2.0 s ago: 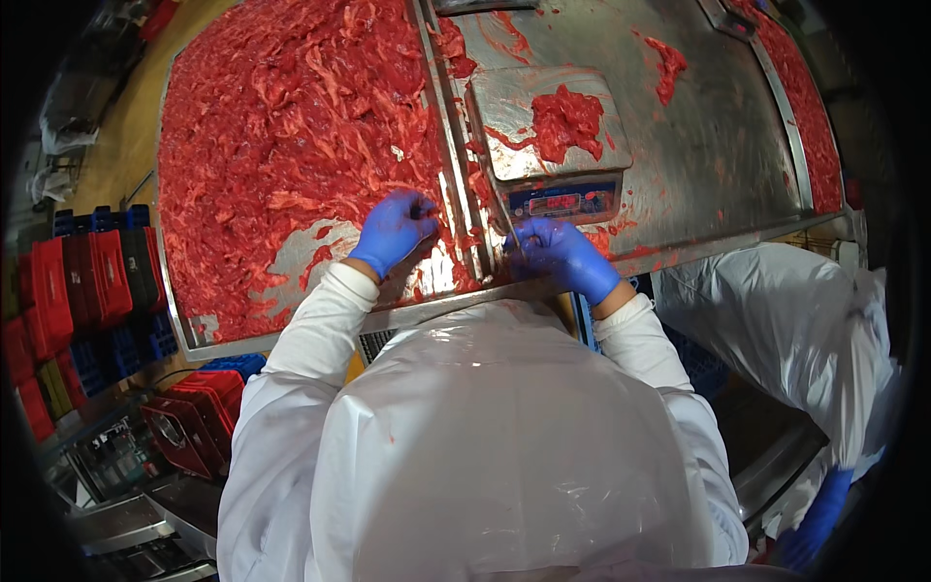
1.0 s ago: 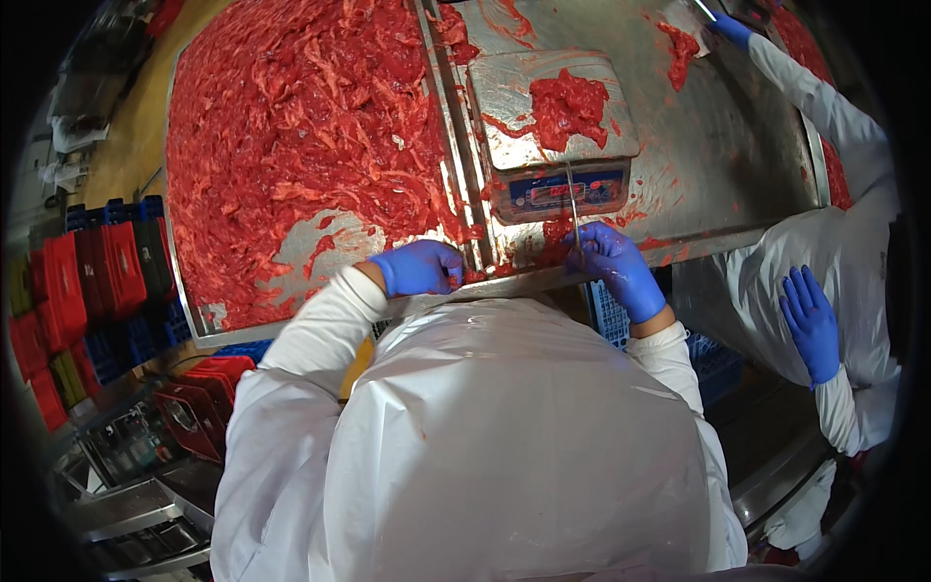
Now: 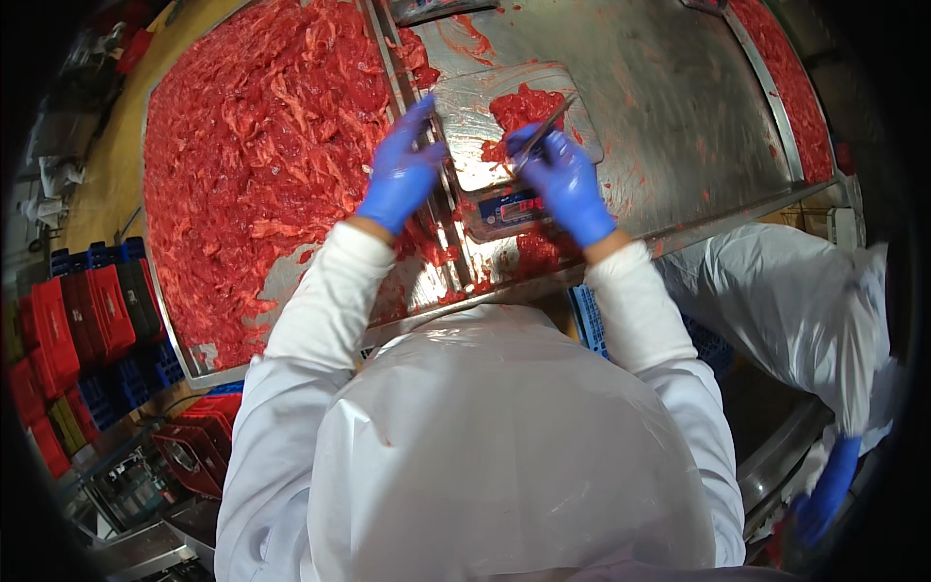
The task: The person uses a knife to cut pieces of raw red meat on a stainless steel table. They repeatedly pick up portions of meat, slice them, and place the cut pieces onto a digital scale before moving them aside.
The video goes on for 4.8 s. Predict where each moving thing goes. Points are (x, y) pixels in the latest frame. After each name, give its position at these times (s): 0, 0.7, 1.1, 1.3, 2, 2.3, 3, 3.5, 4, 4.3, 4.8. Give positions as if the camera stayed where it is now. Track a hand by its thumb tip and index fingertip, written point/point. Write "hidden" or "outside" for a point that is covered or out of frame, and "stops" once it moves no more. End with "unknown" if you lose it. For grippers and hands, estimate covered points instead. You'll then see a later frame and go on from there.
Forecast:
metal scissors: (541, 131) (567, 227) (552, 228) (553, 229) (549, 226) (555, 235) (563, 143) (594, 199) (623, 225) (613, 220) (543, 189)
portion of raw red meat: (527, 113) (640, 118) (640, 118) (640, 118) hidden hidden hidden hidden hidden hidden hidden
portion of raw red meat: hidden hidden hidden (489, 150) (508, 136) (508, 136) (525, 121) (529, 133) stops
left hand: (439, 144)/(430, 97) (357, 183)/(342, 176) (413, 200)/(412, 196) (513, 121)/(513, 115) (446, 311)/(458, 303) (460, 129)/(449, 98) (324, 172)/(319, 165) (384, 219)/(382, 217) (375, 201)/(367, 211) (416, 323)/(415, 312) (486, 177)/(491, 159)
right hand: (508, 170)/(505, 144) (560, 241)/(565, 223) (550, 251)/(555, 226) (550, 252)/(554, 224) (547, 252)/(553, 228) (553, 250)/(560, 227) (550, 148)/(551, 135) (568, 230)/(567, 216) (591, 253)/(592, 242) (584, 248)/(583, 237) (531, 232)/(531, 213)

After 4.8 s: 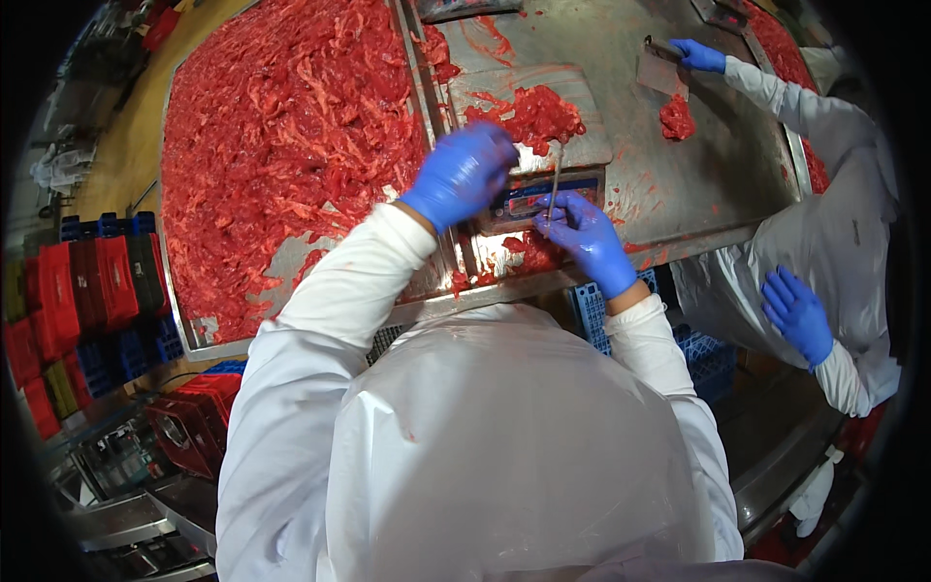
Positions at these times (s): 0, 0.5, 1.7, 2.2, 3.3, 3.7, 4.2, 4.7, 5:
metal scissors: (554, 186) hidden (593, 226) (585, 219) (468, 209) (557, 187) (522, 190) (560, 119) (518, 174)
portion of raw red meat: hidden hidden hidden (426, 184) (522, 110) (522, 110) (522, 110) (545, 107) (539, 124)
left hand: (499, 171)/(505, 153) (405, 203)/(399, 169) (430, 226)/(432, 207) (418, 184)/(420, 165) (472, 150)/(472, 143) (455, 149)/(443, 118) (389, 207)/(387, 181) (536, 144)/(548, 102) (446, 173)/(442, 134)
right hand: (540, 227)/(541, 209) (447, 151)/(444, 111) (578, 236)/(596, 219) (571, 231)/(588, 213) (475, 239)/(472, 227) (557, 214)/(547, 217) (535, 218)/(525, 220) (539, 149)/(540, 140) (513, 212)/(511, 198)

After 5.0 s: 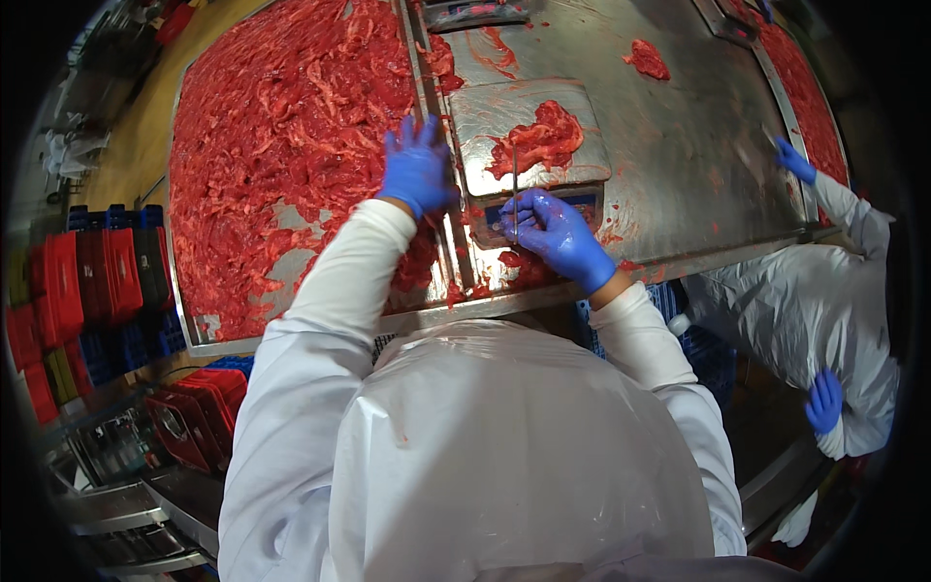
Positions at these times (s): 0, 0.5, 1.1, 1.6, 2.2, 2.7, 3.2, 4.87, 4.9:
metal scissors: (515, 189) (551, 168) (591, 146) (544, 198) (509, 220) (566, 218) (614, 217) (503, 181) (501, 180)
portion of raw red meat: (541, 140) (541, 140) (541, 140) (541, 140) (541, 140) (624, 105) (663, 131) hidden hidden
portion of raw red meat: hidden hidden hidden hidden hidden hidden (448, 160) (525, 137) (525, 137)
left hand: (447, 185)/(444, 146) (425, 257)/(434, 246) (489, 172)/(488, 156) (490, 176)/(482, 166) (425, 228)/(418, 212) (389, 265)/(385, 243) (455, 166)/(446, 159) (467, 206)/(462, 203) (461, 204)/(456, 201)
right hand: (509, 228)/(508, 213) (515, 272)/(513, 250) (585, 156)/(592, 142) (551, 223)/(547, 210) (515, 254)/(509, 242) (576, 97)/(594, 83) (592, 241)/(616, 221) (511, 188)/(503, 201) (508, 188)/(501, 201)

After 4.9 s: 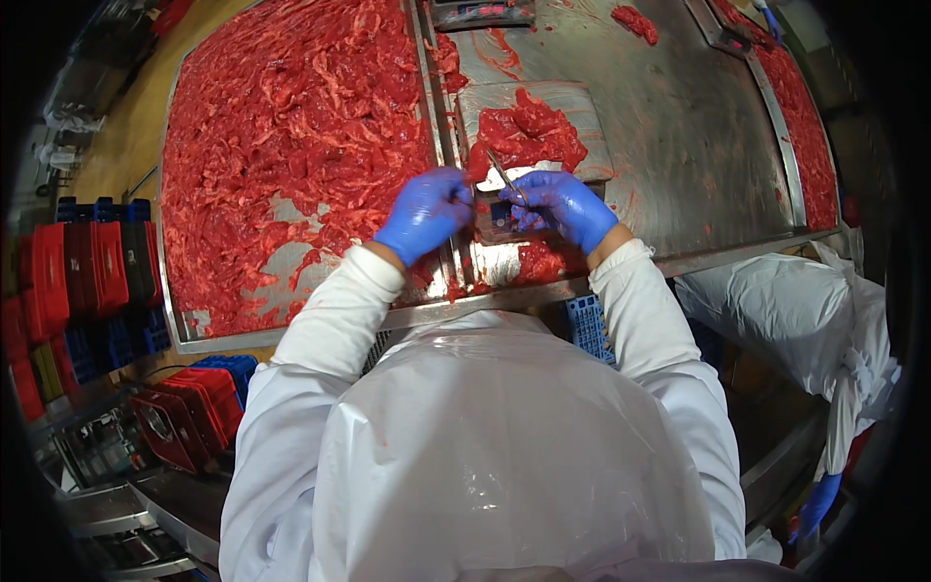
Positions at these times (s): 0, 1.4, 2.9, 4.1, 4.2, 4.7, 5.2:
metal scissors: (506, 178) (544, 211) hidden (576, 235) (576, 234) (575, 237) (495, 196)
portion of raw red meat: (529, 135) (529, 135) (584, 115) (659, 155) stops
left hand: (466, 199)/(461, 197) (479, 158)/(483, 148) (411, 241)/(412, 215) (455, 183)/(445, 181) (510, 148)/(501, 153) (442, 202)/(436, 198) (456, 156)/(454, 110)
right hand: (513, 185)/(505, 198) (553, 240)/(541, 238) (518, 112)/(540, 88) (564, 264)/(581, 235) (563, 264)/(580, 235) (563, 264)/(582, 237) (498, 240)/(497, 223)

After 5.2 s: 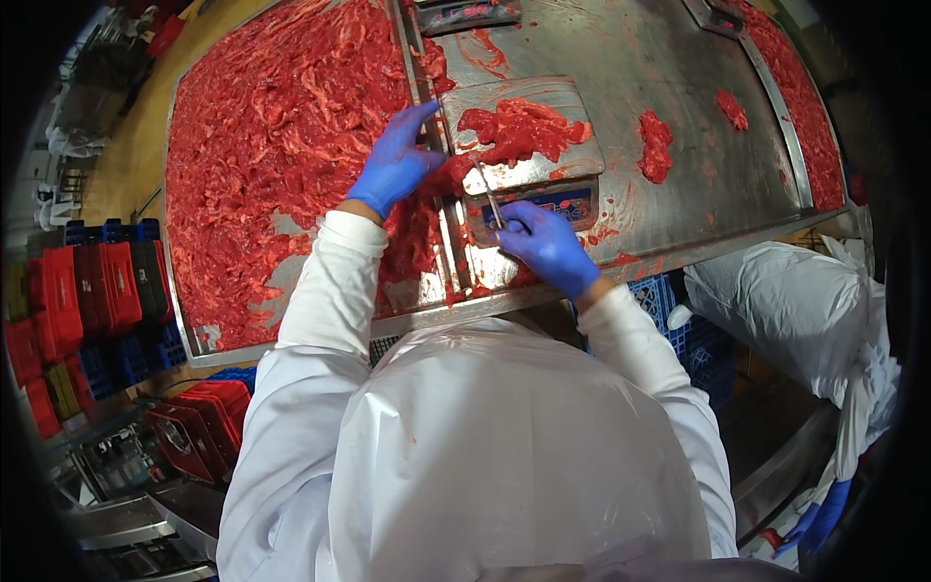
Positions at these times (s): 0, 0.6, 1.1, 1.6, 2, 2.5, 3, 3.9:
metal scissors: (490, 198) (499, 168) (639, 214) (594, 138) (551, 83) (568, 249) (601, 237) (519, 185)
portion of raw red meat: (524, 131) (524, 131) (524, 131) (524, 131) (615, 100) stops
portion of raw red meat: hidden hidden hidden hidden hidden (471, 139) (534, 129) (534, 129)
left hand: (450, 160)/(445, 114) (465, 241)/(458, 233) (323, 182)/(297, 157) (441, 171)/(440, 120) (368, 249)/(367, 230) (470, 149)/(464, 146) (381, 151)/(376, 137) (481, 214)/(477, 212)
right hand: (495, 243)/(494, 225) (507, 182)/(498, 187) (622, 244)/(619, 231) (481, 229)/(469, 200) (552, 117)/(556, 85) (562, 269)/(566, 247) (579, 264)/(584, 245) (520, 202)/(510, 201)

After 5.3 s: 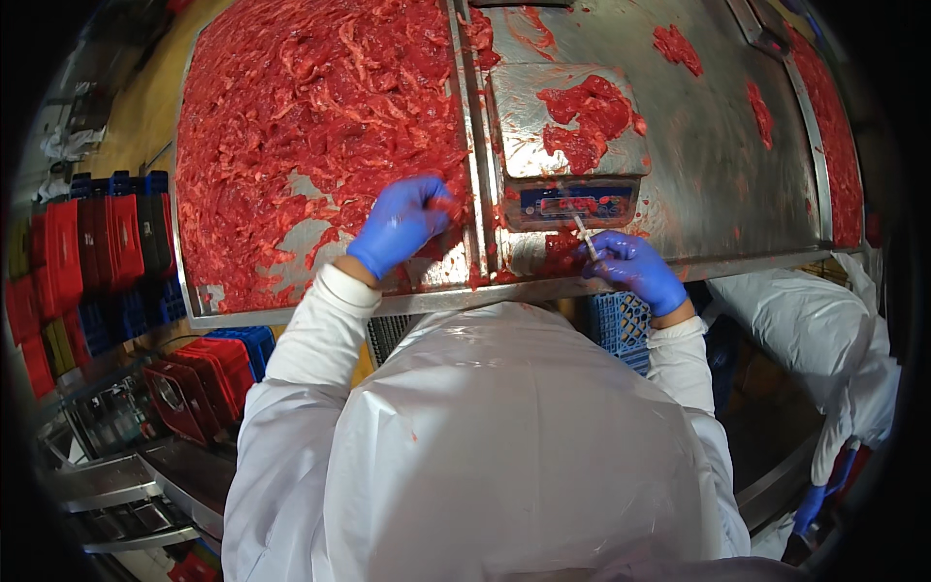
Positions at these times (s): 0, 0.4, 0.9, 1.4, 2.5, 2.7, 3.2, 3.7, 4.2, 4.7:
metal scissors: (586, 239) (646, 225) (592, 189) (554, 166) (616, 111) (570, 165) (647, 227) (661, 175) (628, 202) (566, 178)
portion of raw red meat: (588, 119) (588, 119) (588, 119) (588, 119) (611, 107) (596, 117) stops
left hand: (450, 215)/(448, 215) (418, 147)/(414, 144) (507, 155)/(496, 146) (488, 169)/(488, 164) (567, 141)/(589, 94) (455, 164)/(452, 149) (327, 247)/(325, 243) (398, 295)/(397, 289) (501, 131)/(499, 118) (459, 183)/(459, 174)
right hand: (591, 268)/(580, 252) (635, 250)/(631, 233) (594, 223)/(584, 218) (562, 186)/(550, 187) (586, 140)/(587, 131) (557, 213)/(558, 191) (648, 235)/(648, 221) (633, 204)/(637, 189) (610, 227)/(612, 215) (557, 209)/(551, 204)

